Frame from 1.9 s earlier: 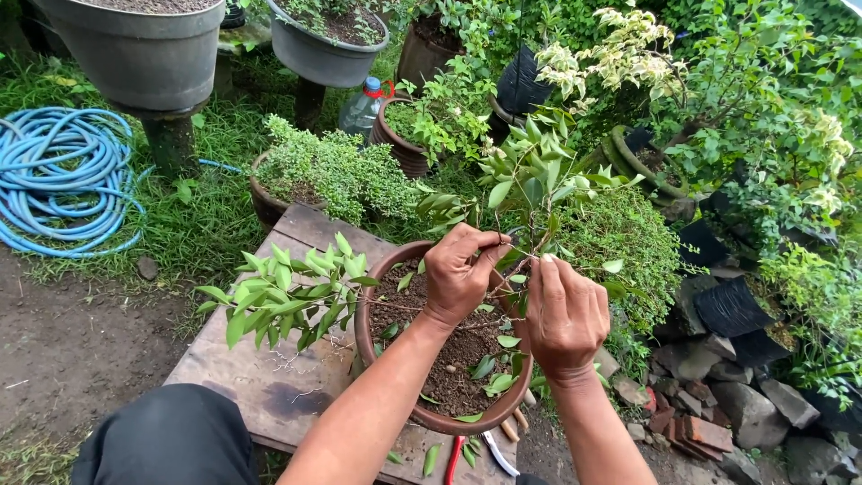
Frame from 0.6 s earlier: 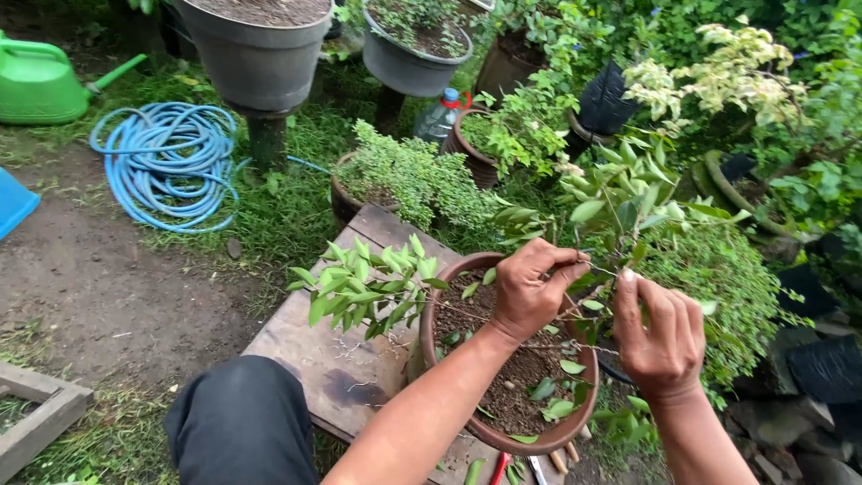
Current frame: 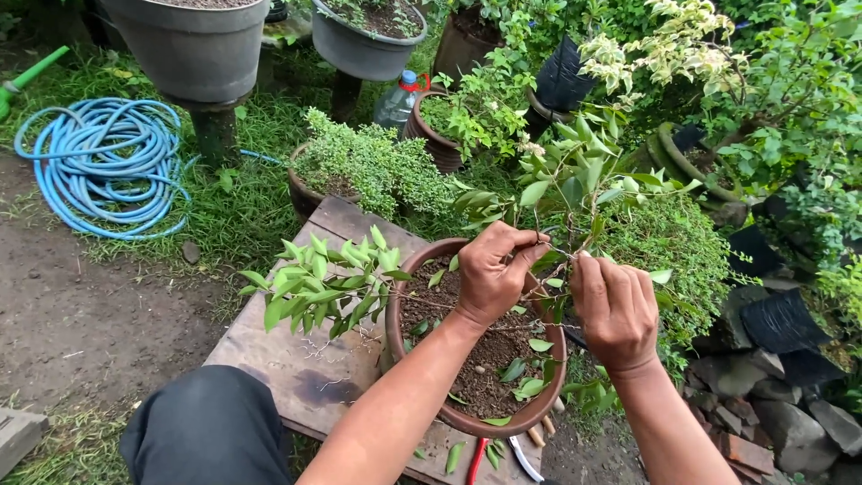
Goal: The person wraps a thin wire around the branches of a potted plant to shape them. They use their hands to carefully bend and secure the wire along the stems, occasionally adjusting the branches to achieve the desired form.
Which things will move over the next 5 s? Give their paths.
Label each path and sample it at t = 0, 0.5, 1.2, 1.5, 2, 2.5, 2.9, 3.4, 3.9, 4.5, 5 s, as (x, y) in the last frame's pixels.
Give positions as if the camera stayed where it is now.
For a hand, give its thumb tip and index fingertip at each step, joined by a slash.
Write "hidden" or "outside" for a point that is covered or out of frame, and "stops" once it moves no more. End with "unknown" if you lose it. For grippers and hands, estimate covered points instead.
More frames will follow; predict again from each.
right hand: (580, 262)/(581, 255) (575, 265)/(574, 271) (561, 280)/(579, 270) (573, 284)/(584, 264) (576, 285)/(579, 278) (584, 274)/(576, 275) (578, 287)/(582, 277) (592, 288)/(582, 275) (597, 283)/(584, 272) (590, 273)/(596, 271) (586, 280)/(590, 279)

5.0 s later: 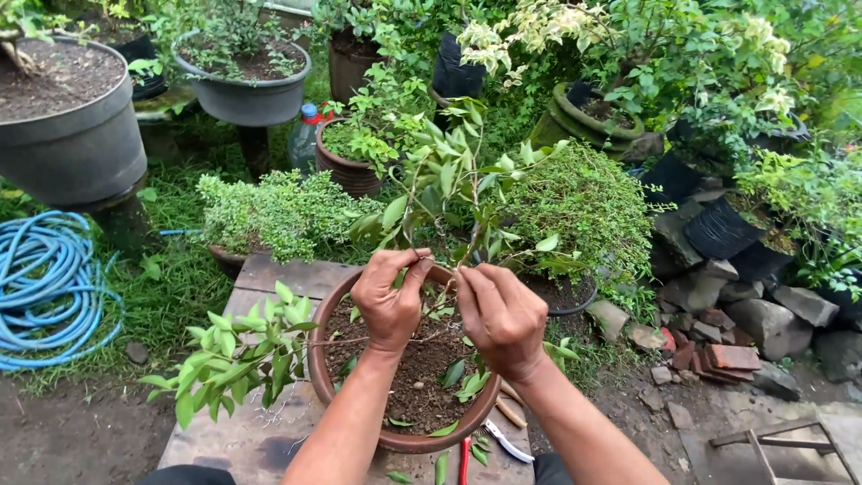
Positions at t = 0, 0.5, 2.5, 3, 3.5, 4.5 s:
left hand: (429, 258)/(426, 254) (429, 262)/(423, 255) (417, 255)/(418, 239) (434, 254)/(432, 241) (435, 253)/(433, 243) (420, 253)/(420, 245)

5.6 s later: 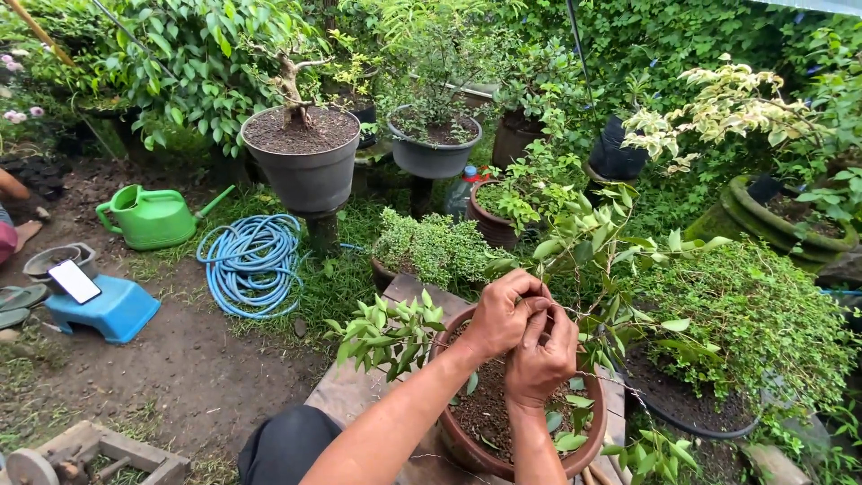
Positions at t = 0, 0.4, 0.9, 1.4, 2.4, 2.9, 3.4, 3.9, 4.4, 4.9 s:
left hand: (544, 299)/(546, 300) (540, 300)/(545, 303) (539, 299)/(544, 301) (541, 302)/(545, 302) (444, 358)/(450, 343) (402, 458)/(410, 445) (377, 432)/(383, 422) (390, 445)/(393, 445) outside outside
right hand: (543, 309)/(554, 304) (545, 308)/(549, 309) (542, 309)/(546, 308) (543, 310)/(548, 306) outside outside outside outside outside outside

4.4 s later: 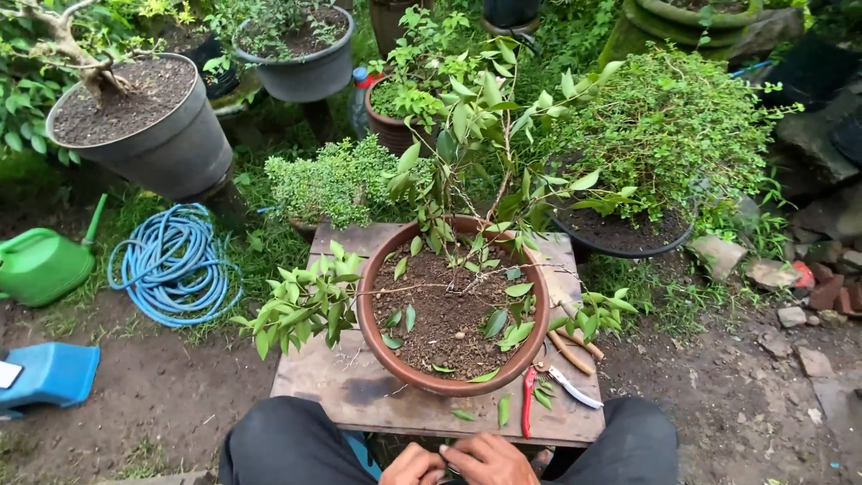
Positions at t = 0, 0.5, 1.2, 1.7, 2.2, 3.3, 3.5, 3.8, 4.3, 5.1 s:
short wire scrap: (448, 470) (450, 460) (460, 457) (468, 461) (462, 465) hidden hidden hidden hidden hidden
left hand: (439, 461)/(446, 473) (442, 456)/(448, 463) (407, 427)/(427, 425) (422, 336)/(432, 325) (419, 343)/(430, 333) (380, 426)/(387, 414) (367, 411)/(370, 395) (355, 382)/(350, 366) (344, 350)/(339, 342) (329, 362)/(333, 358)
right hand: (451, 470)/(443, 448) (457, 465)/(454, 459) (469, 460)/(462, 456) (475, 460)/(469, 462) (471, 466)/(464, 466) (504, 419)/(501, 416) (501, 406)/(496, 405) (501, 400)/(494, 395) (497, 430)/(488, 413) unknown

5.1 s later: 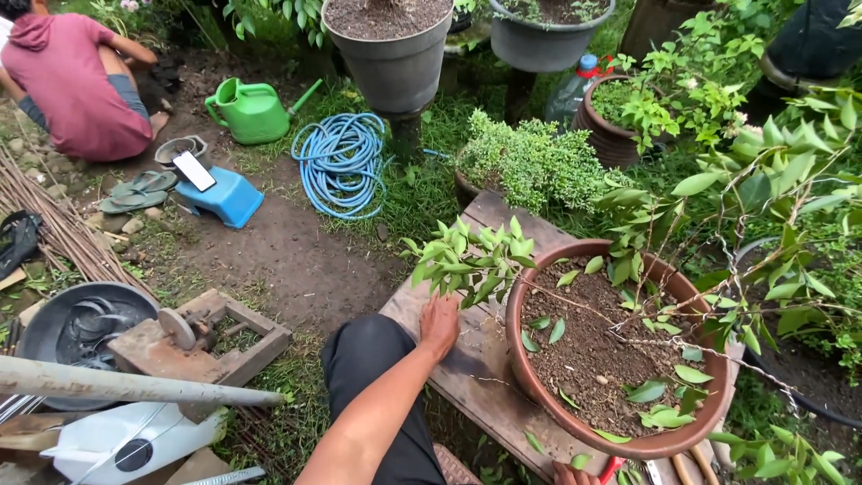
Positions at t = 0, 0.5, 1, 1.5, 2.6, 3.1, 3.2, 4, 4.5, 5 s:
bent piece of thin silver wire: hidden hidden hidden (438, 296) (550, 454) (621, 452) (623, 447) outside outside (629, 480)
left hand: (444, 315)/(449, 314) (452, 313)/(450, 300) (449, 307)/(454, 304) (461, 294)/(454, 288) (548, 448)/(547, 432) (615, 430)/(621, 429) (612, 424)/(617, 426) (602, 475)/outside outside (620, 464)/(614, 470)

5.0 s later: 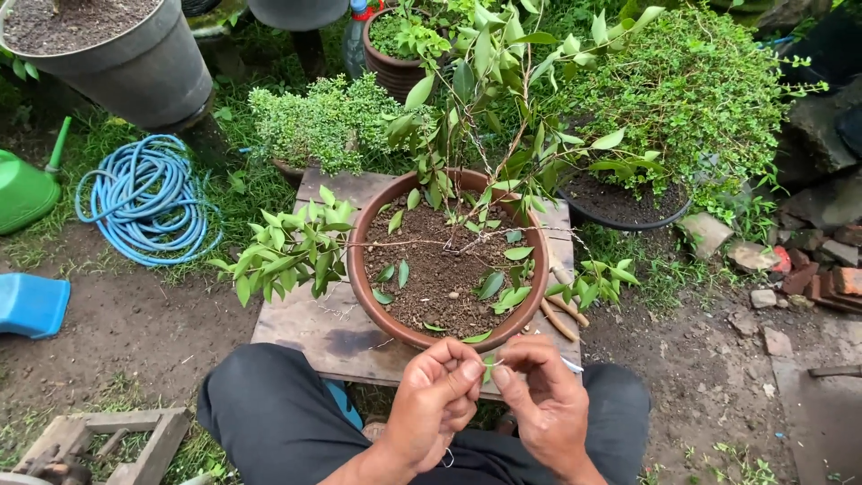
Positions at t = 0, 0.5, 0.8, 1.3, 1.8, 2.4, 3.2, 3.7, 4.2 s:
bent piece of thin silver wire: (482, 370) (483, 370) (478, 371) (481, 373) (483, 363) (486, 353) (484, 350) stops
right hand: (498, 373)/(508, 355) (524, 376)/(498, 364) (506, 372)/(503, 343) (500, 368)/(498, 357) (500, 361)/(493, 345) (493, 359)/(490, 343) (498, 341)/(494, 352) (506, 333)/(497, 340) (496, 340)/(490, 333)

